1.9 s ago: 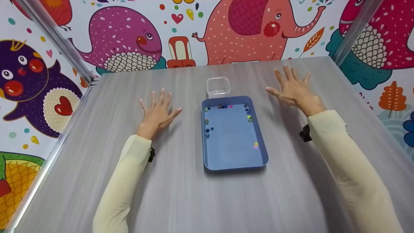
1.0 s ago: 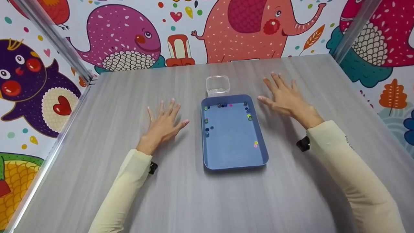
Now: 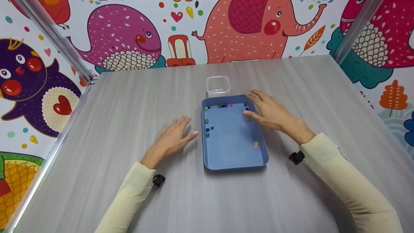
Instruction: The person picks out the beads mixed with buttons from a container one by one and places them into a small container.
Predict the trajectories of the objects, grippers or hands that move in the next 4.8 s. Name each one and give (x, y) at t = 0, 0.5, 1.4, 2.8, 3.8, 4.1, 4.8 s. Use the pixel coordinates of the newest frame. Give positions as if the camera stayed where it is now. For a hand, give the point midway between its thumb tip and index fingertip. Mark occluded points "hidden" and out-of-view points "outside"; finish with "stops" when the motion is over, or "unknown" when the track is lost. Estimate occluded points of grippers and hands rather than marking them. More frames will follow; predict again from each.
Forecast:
left hand: (193, 128) (197, 131) (204, 137) stops
right hand: (244, 107) (232, 114) (216, 123) (207, 135) stops

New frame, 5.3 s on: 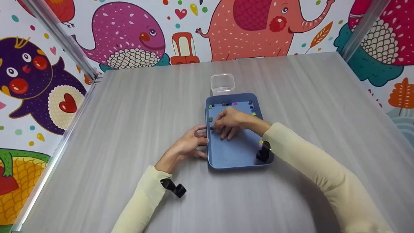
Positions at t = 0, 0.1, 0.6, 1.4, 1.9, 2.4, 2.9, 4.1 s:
green bead: (212, 128) (212, 127) (215, 116) (220, 98) (223, 90) (224, 87) (225, 87) hidden
right hand: (214, 130) (214, 130) (216, 119) (220, 102) (223, 93) (224, 90) (225, 90) (228, 90)

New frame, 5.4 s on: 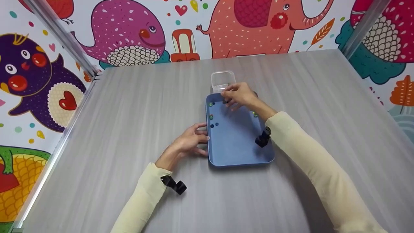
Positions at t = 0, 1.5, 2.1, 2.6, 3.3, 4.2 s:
right hand: (222, 96) (212, 115) (211, 119) (210, 120) (211, 121) (212, 116)

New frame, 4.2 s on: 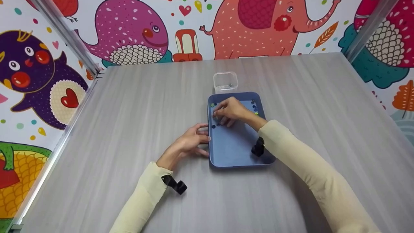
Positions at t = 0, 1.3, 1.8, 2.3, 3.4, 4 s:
green bead: (214, 115) (224, 97) (226, 91) (229, 87) (231, 85) hidden
right hand: (214, 117) (223, 101) (225, 94) (229, 90) (231, 88) (231, 87)

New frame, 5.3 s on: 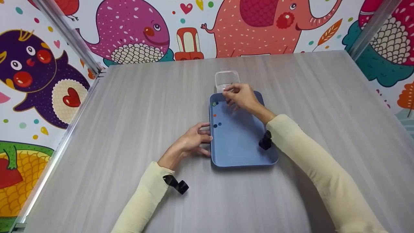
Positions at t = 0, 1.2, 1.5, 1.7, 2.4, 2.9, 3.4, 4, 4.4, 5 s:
green bead: (214, 104) (214, 104) (214, 104) (214, 104) (214, 104) (214, 104) (214, 104) (214, 102) (217, 98) (224, 93)
right hand: (223, 96) (218, 103) (218, 104) (217, 104) (214, 106) (213, 107) (214, 107) (215, 106) (218, 101) (224, 96)

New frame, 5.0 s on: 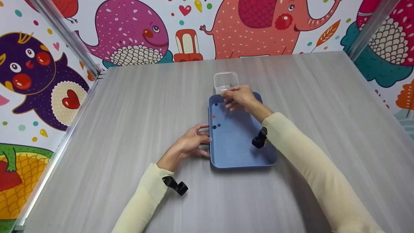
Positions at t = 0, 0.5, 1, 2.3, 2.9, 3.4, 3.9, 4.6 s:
green bead: (223, 94) (228, 87) (232, 84) (226, 87) stops
right hand: (223, 97) (228, 90) (233, 87) (235, 85) (234, 89) (231, 96) (228, 101) (227, 104)

